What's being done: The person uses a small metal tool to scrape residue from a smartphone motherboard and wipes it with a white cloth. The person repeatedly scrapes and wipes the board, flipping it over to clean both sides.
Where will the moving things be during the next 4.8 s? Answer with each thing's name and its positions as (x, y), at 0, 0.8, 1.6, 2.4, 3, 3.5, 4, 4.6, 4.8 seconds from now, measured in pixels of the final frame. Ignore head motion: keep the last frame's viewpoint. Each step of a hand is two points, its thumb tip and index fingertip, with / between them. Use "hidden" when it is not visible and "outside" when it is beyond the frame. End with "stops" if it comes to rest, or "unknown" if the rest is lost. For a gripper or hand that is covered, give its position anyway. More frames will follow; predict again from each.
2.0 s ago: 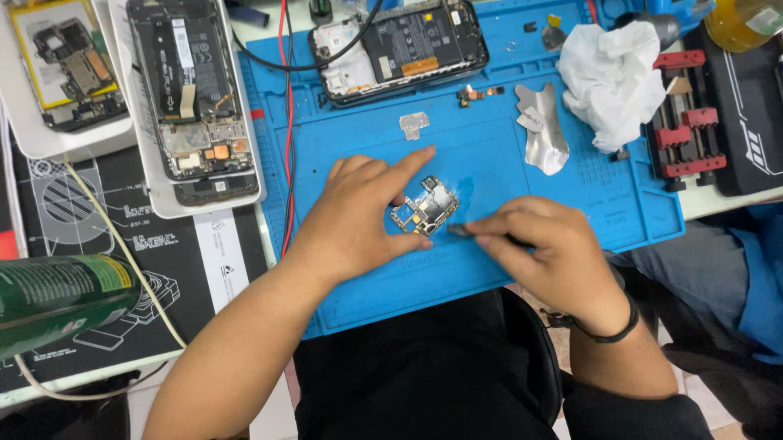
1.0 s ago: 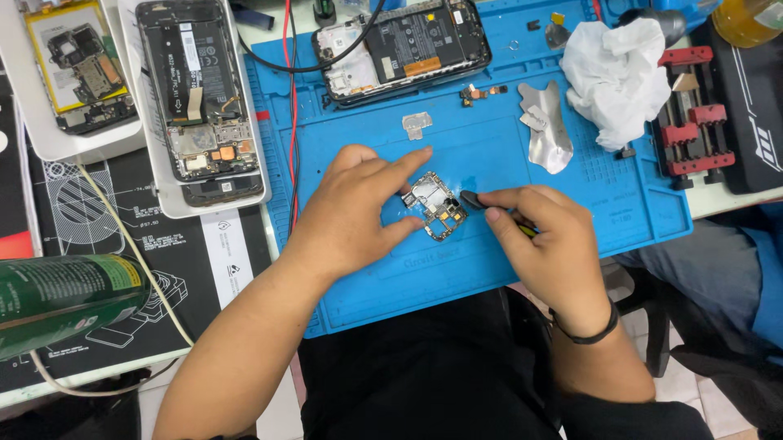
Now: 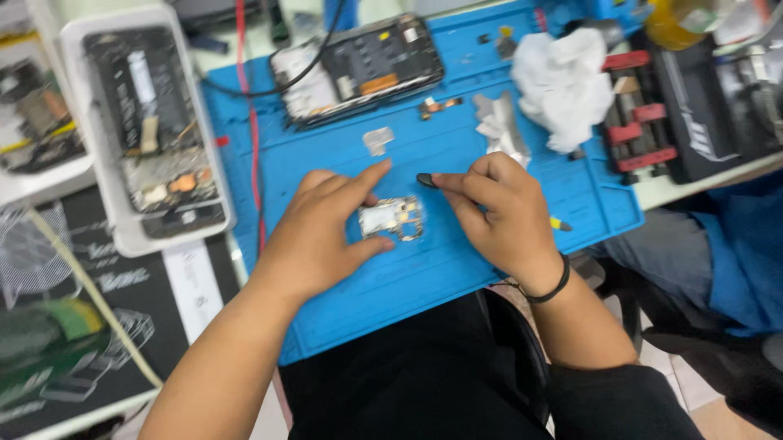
black brush tool with yellow handle end: (492, 203) outside outside outside outside (587, 160) (472, 212) (462, 228) (463, 238)
right hand: (452, 197)/(443, 182) outside outside outside outside (566, 162)/(566, 152) (433, 218)/(425, 208) (421, 223)/(411, 212) (417, 229)/(409, 219)

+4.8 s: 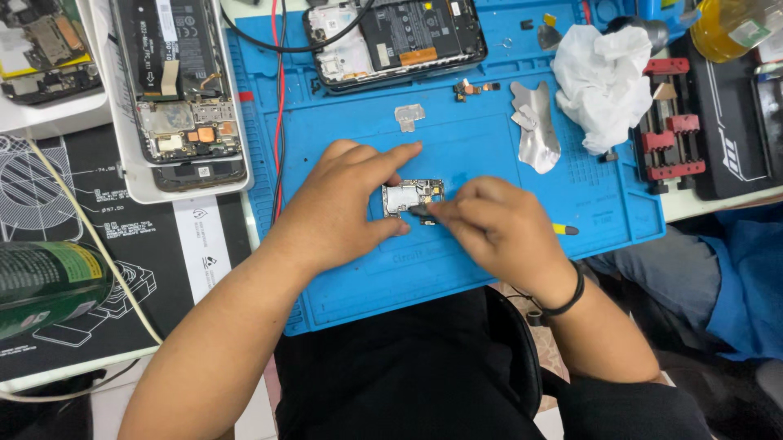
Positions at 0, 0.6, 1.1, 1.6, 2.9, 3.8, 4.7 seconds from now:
black brush tool with yellow handle end: (492, 220) (494, 214) (489, 222) (515, 214) (484, 243) (515, 209) (506, 228)
left hand: (401, 229)/(418, 141) (402, 231)/(418, 146) (394, 231)/(417, 147) (401, 232)/(417, 151) (397, 210)/(416, 159) (407, 218)/(427, 158) (406, 226)/(429, 144)
right hand: (442, 206)/(436, 195) (445, 216)/(442, 206) (442, 222)/(435, 211) (483, 202)/(481, 186) (447, 224)/(444, 210) (462, 201)/(458, 187) (471, 214)/(466, 201)

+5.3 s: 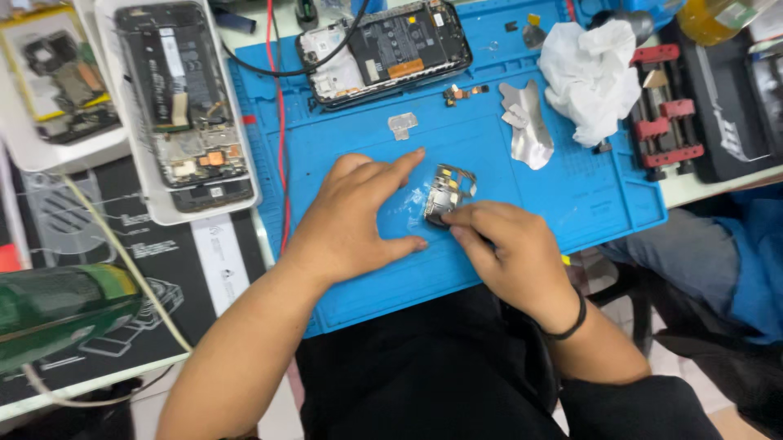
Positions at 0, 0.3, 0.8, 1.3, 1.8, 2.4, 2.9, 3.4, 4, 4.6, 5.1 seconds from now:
smartphone motherboard: (449, 196) (447, 218) (432, 212) (424, 211) (418, 212) (413, 208) (412, 210) (419, 208) stops
black brush tool with yellow handle end: (499, 240) (537, 225) (508, 230) (529, 212) (533, 198) outside outside (753, 47) (524, 205) (520, 209) (498, 224)
left hand: (422, 256)/(427, 156) (427, 265)/(435, 161) (419, 246)/(434, 158) (411, 240)/(423, 143) (404, 235)/(415, 144) (397, 232)/(411, 150) (394, 233)/(410, 152) (402, 233)/(414, 140) (400, 229)/(416, 144) stops
right hand: (455, 233)/(449, 221) (497, 215)/(494, 199) (478, 219)/(473, 201) (469, 212)/(464, 200) (487, 196)/(488, 188) outside outside (688, 115)/(693, 98) (474, 217)/(476, 211) (468, 211)/(472, 207) (449, 223)/(451, 216)

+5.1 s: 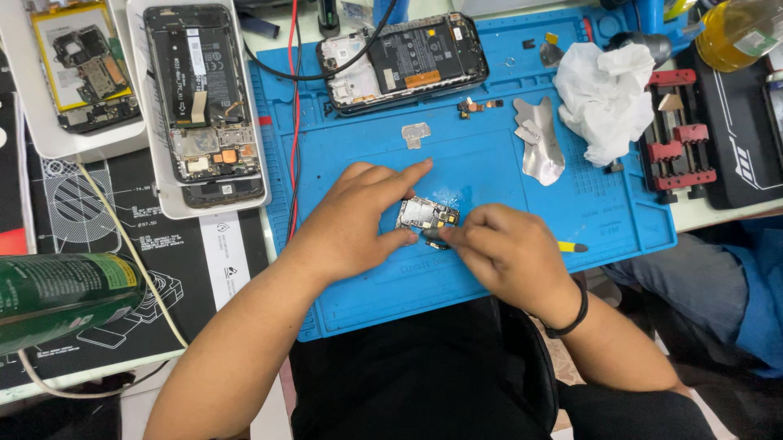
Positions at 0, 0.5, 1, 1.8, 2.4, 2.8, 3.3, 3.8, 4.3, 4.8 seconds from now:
black brush tool with yellow handle end: (504, 240) (505, 240) (504, 245) (519, 247) (542, 217) (533, 209) (497, 252) (527, 223) (518, 221) (533, 204)
left hand: (411, 242)/(430, 162) (409, 247)/(430, 168) (407, 242)/(430, 161) (406, 242)/(431, 167) (406, 245)/(430, 163) (406, 245)/(430, 163) (400, 226)/(417, 155) (422, 263)/(440, 167) (415, 262)/(443, 165) (415, 261)/(443, 171)
right hand: (457, 235)/(459, 229) (460, 232)/(457, 222) (463, 236)/(455, 227) (476, 252)/(468, 241) (486, 224)/(479, 213) (482, 213)/(479, 203) (459, 248)/(455, 234) (487, 221)/(485, 206) (474, 230)/(469, 220) (476, 222)/(472, 212)

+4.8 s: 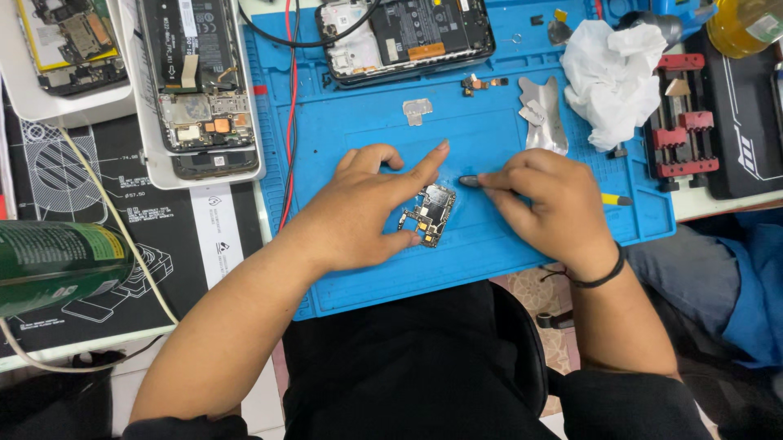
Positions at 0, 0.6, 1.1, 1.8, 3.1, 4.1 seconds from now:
black brush tool with yellow handle end: (541, 191) (521, 216) (526, 207) (529, 208) (542, 207) (537, 210)
left hand: (416, 246)/(450, 153) (415, 249)/(451, 157) (414, 249)/(448, 158) (416, 249)/(451, 160) (424, 242)/(458, 137) (428, 236)/(454, 134)
right hand: (481, 208)/(477, 197) (479, 206)/(477, 197) (480, 216)/(482, 210) (480, 216)/(484, 212) (516, 188)/(524, 180) (512, 192)/(518, 184)

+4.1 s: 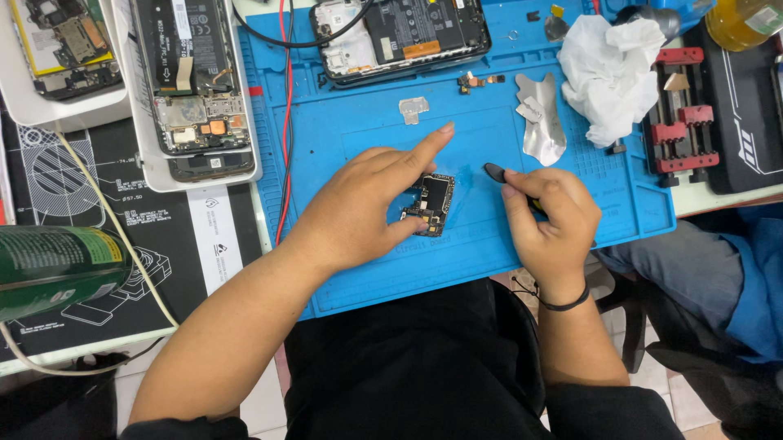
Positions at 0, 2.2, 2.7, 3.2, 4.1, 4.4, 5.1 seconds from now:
smartphone motherboard: (428, 204) (418, 186) (423, 190) (421, 190) (424, 186) stops
black brush tool with yellow handle end: (533, 203) (728, 77) (519, 174) (536, 203) (508, 223) (509, 224) (514, 204)
left hand: (424, 232)/(448, 126) (403, 210)/(430, 118) (413, 213)/(427, 112) (415, 215)/(433, 118) (414, 222)/(434, 114) (414, 224)/(432, 112) (420, 221)/(420, 94)
right hand: (508, 185)/(514, 177) (702, 90)/(709, 74) (470, 179)/(468, 168) (479, 220)/(471, 209) (463, 199)/(471, 196) (463, 204)/(467, 195) (456, 177)/(458, 169)

